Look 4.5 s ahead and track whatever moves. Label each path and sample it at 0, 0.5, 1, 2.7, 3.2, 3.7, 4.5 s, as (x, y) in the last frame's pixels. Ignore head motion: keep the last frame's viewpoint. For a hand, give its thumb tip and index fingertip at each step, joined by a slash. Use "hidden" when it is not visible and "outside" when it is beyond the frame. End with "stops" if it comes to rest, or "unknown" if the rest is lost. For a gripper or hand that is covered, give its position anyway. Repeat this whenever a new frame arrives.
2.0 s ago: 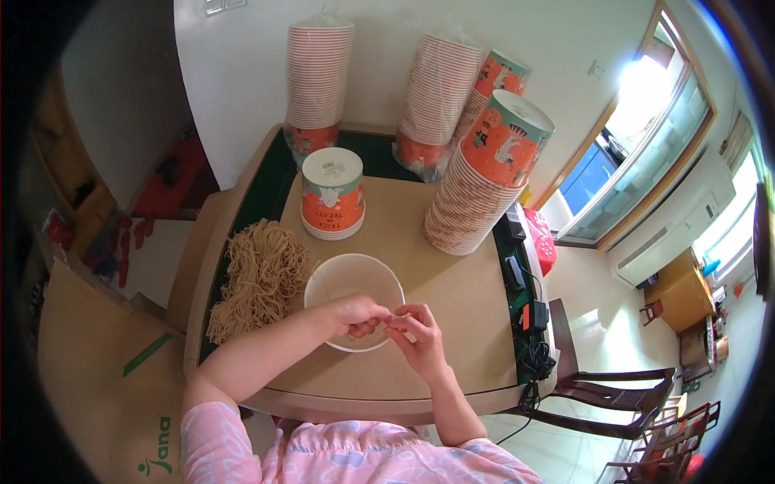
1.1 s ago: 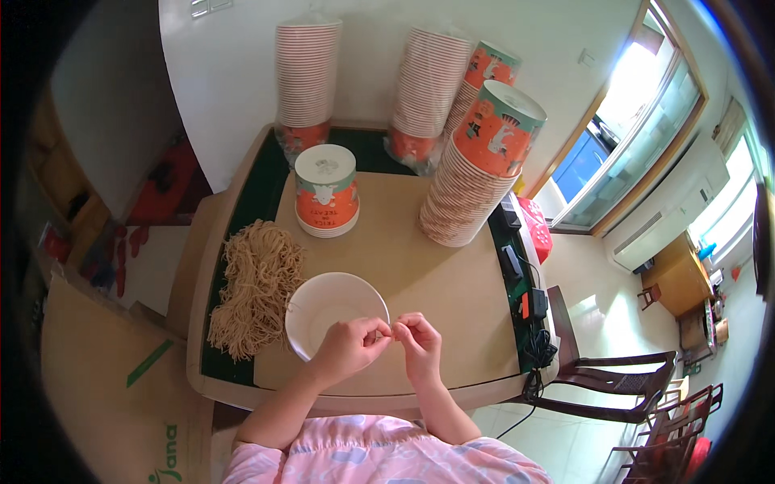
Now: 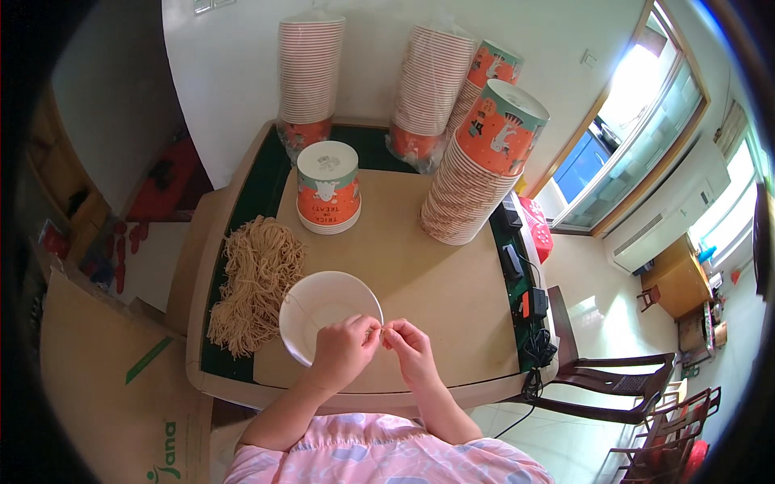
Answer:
piece of tan twine: (383, 329) (381, 332) (379, 333) (368, 334) (368, 336) (358, 332) (364, 335)
left hand: (378, 332)/(375, 329) (376, 337)/(376, 330) (373, 337)/(372, 332) (359, 336)/(357, 331) (361, 338)/(359, 334) (350, 336)/(347, 332) (361, 338)/(360, 331)
right hand: (388, 330)/(382, 329) (390, 329)/(382, 331) (385, 331)/(377, 330) (374, 343)/(377, 337) stops

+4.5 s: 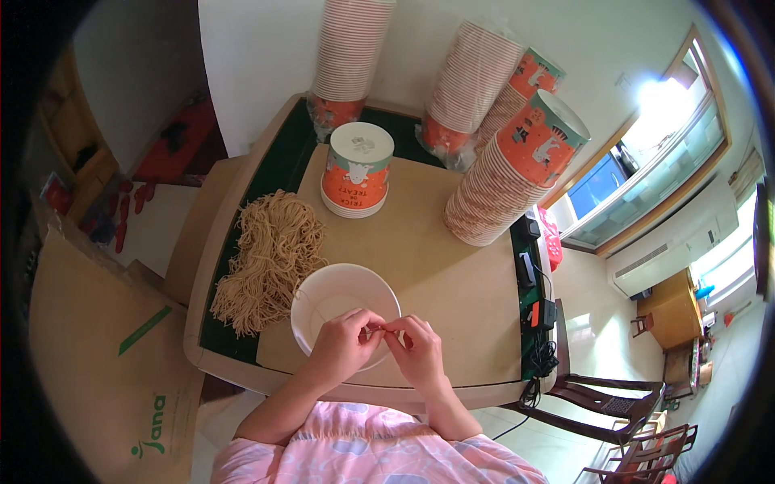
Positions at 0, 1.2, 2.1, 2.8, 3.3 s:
piece of tan twine: (383, 328) (381, 322) (381, 324) (403, 324) (402, 311)
left hand: (380, 331)/(380, 323) (378, 327)/(376, 320) (374, 317)/(368, 318) (397, 330)/(394, 331) (402, 326)/(402, 326)
right hand: (386, 334)/(388, 328) (385, 330)/(390, 325) (389, 333)/(390, 332) (403, 328)/(407, 324) (406, 317)/(411, 311)

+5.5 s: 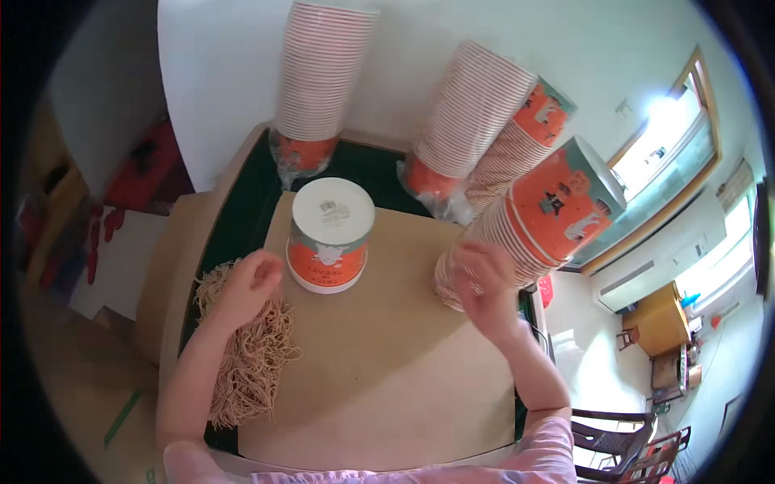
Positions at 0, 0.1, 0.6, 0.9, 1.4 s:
left hand: (277, 282)/(276, 270) (279, 264)/(279, 254) (277, 269)/(275, 259) (274, 258)/(276, 251) (281, 249)/(283, 253)
right hand: (467, 276)/(465, 258) (449, 284)/(444, 272) (602, 210)/(600, 190) (564, 254)/(571, 233) (367, 262)/(363, 261)

